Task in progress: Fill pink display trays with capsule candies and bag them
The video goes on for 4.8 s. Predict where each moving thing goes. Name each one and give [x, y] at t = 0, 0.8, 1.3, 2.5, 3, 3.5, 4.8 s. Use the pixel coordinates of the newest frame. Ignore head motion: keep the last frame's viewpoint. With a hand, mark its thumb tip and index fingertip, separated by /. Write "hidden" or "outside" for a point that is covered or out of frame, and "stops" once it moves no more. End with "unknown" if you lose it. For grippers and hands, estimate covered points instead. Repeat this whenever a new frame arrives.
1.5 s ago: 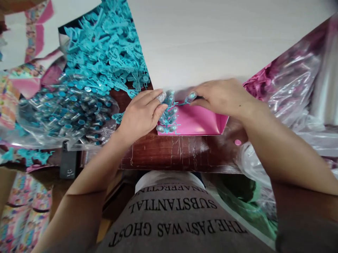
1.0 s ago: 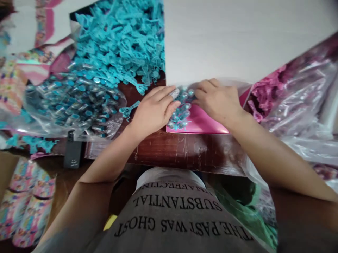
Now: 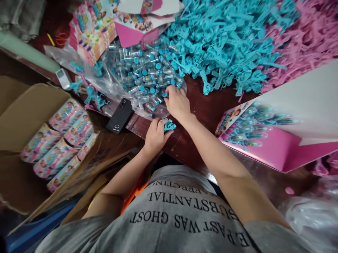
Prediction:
blue plastic toy handle: [169, 126] [162, 130] [151, 135] [176, 144] [251, 166] hidden hidden
clear candy capsule with blue cap: [166, 95] [170, 129] [161, 133] [178, 129] [239, 150] hidden hidden
clear candy capsule with blue cap: hidden hidden hidden [188, 142] [243, 162] hidden hidden
left hand: [170, 129]/[165, 126] [164, 134]/[166, 131] [153, 137]/[155, 136] [183, 145]/[178, 141] [224, 157]/[225, 150] [299, 141]/[285, 123] [193, 114]/[197, 111]
right hand: [167, 99]/[164, 92] [168, 132]/[168, 128] [159, 134]/[158, 130] [188, 144]/[185, 138] [256, 173]/[244, 161] unknown

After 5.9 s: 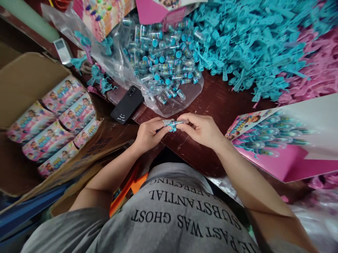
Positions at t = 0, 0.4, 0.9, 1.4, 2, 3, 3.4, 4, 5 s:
blue plastic toy handle: [172, 126] [163, 123] [176, 129] [196, 142] [217, 158] [274, 141] hidden hidden hidden
clear candy capsule with blue cap: [180, 122] [165, 112] [185, 122] [209, 139] [232, 159] [290, 144] hidden hidden hidden
clear candy capsule with blue cap: hidden [182, 94] [189, 134] [211, 149] [227, 169] hidden hidden hidden hidden
left hand: [173, 127]/[174, 127] [163, 121]/[161, 126] [182, 136]/[179, 132] [199, 148]/[193, 145] [222, 166]/[214, 160] [308, 150]/[294, 139] [241, 69]/[245, 59] [189, 135]/[195, 133] [188, 130]/[186, 130]
right hand: [177, 126]/[177, 125] [179, 98]/[182, 91] [188, 138]/[183, 132] [209, 154]/[203, 147] [235, 173]/[219, 169] [282, 149]/[283, 146] [279, 144]/[276, 143] [195, 109]/[193, 100] [196, 128]/[189, 124]

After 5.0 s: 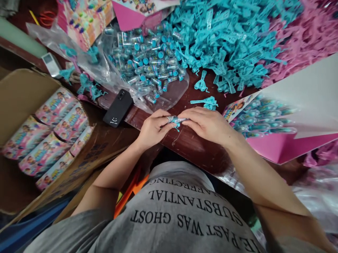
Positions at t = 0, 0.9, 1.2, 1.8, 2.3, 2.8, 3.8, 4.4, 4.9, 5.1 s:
blue plastic toy handle: [175, 122] [158, 127] [147, 124] [173, 128] [217, 145] [286, 167] [270, 131] [260, 132] hidden hidden
clear candy capsule with blue cap: [182, 120] [168, 125] [147, 113] [178, 118] [231, 143] [310, 175] [280, 129] [271, 129] hidden hidden
clear candy capsule with blue cap: hidden hidden [149, 97] [187, 128] [230, 150] [305, 179] hidden hidden hidden hidden
blue plastic toy handle: [206, 102] [206, 102] [206, 102] [206, 102] [206, 102] [206, 102] [206, 102] [206, 102] [211, 100] [208, 94]
left hand: [176, 124]/[175, 124] [160, 130]/[158, 129] [145, 121]/[143, 129] [179, 133]/[174, 132] [221, 150]/[217, 146] [288, 172]/[283, 166] [282, 139]/[263, 128] [283, 136]/[263, 127] [217, 101]/[218, 90] [203, 99]/[207, 91]
right hand: [183, 121]/[177, 118] [161, 127]/[163, 127] [149, 99]/[149, 95] [189, 132]/[186, 123] [245, 154]/[228, 148] [320, 186]/[292, 175] [280, 135]/[273, 134] [273, 137]/[269, 131] [273, 134]/[266, 132] [272, 136]/[265, 134]

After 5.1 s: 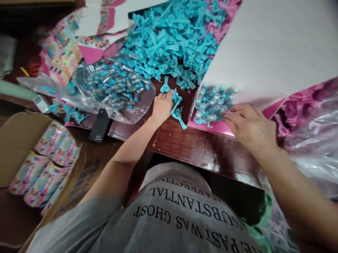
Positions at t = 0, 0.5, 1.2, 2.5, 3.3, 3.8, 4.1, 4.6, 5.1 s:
blue plastic toy handle: [174, 96] [130, 124] [135, 131] [129, 131] [164, 133] [182, 137] [197, 141] [240, 128] [216, 124]
clear candy capsule with blue cap: hidden [134, 98] [136, 123] [127, 122] [174, 128] [196, 134] [212, 139] [260, 130] [222, 120]
clear candy capsule with blue cap: hidden hidden hidden [141, 119] [179, 137] [199, 144] [217, 155] [261, 135] hidden
left hand: [170, 101]/[172, 94] [129, 123]/[128, 131] [132, 131]/[134, 135] [132, 135]/[131, 130] [170, 139]/[168, 136] [188, 143]/[185, 141] [209, 153]/[204, 142] [229, 125]/[218, 123] [225, 118]/[215, 119]
right hand: [224, 118]/[224, 118] [133, 102]/[132, 98] [132, 128]/[140, 118] [141, 119]/[137, 117] [175, 144]/[174, 132] [194, 152]/[193, 141] [229, 160]/[217, 139] [249, 133]/[246, 125] [226, 126]/[228, 122]

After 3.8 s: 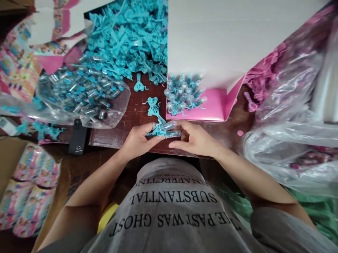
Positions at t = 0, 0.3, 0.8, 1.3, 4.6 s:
blue plastic toy handle: [158, 131] [173, 132] [207, 112] [189, 112] hidden
clear candy capsule with blue cap: [169, 126] [183, 126] [223, 109] [193, 107] hidden
clear candy capsule with blue cap: [173, 134] [190, 141] [224, 114] hidden hidden
left hand: [163, 136]/[161, 134] [181, 141]/[178, 132] [195, 110]/[187, 110] [192, 105]/[185, 108] [267, 83]/[271, 68]
right hand: [168, 143]/[168, 133] [197, 143]/[187, 126] [214, 114]/[212, 107] [196, 112]/[199, 108] unknown

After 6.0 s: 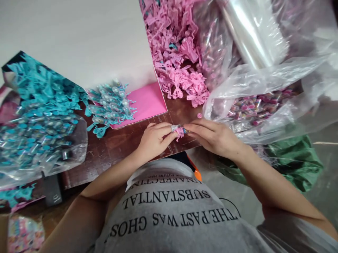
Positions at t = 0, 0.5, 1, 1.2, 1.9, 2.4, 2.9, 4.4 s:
pink plastic toy handle: [179, 132] [175, 132] [177, 121] [173, 125] [158, 130] [125, 104] [131, 88] [139, 85]
clear candy capsule with pink cap: [185, 130] [182, 131] [175, 112] [175, 115] [169, 124] [143, 97] [137, 81] hidden
clear candy capsule with pink cap: hidden hidden [266, 112] [256, 108] [169, 129] [143, 101] hidden hidden
left hand: [178, 132]/[179, 133] [175, 133]/[173, 136] [173, 121]/[170, 125] [178, 127]/[173, 124] [160, 130]/[155, 131] [135, 111]/[127, 110] [119, 92]/[122, 95] [186, 87]/[187, 92]
right hand: [191, 134]/[181, 128] [187, 134]/[180, 132] [253, 107]/[253, 104] [246, 108]/[246, 103] [165, 127]/[169, 135] [129, 107]/[132, 98] [131, 90]/[139, 86] [238, 114]/[238, 110]

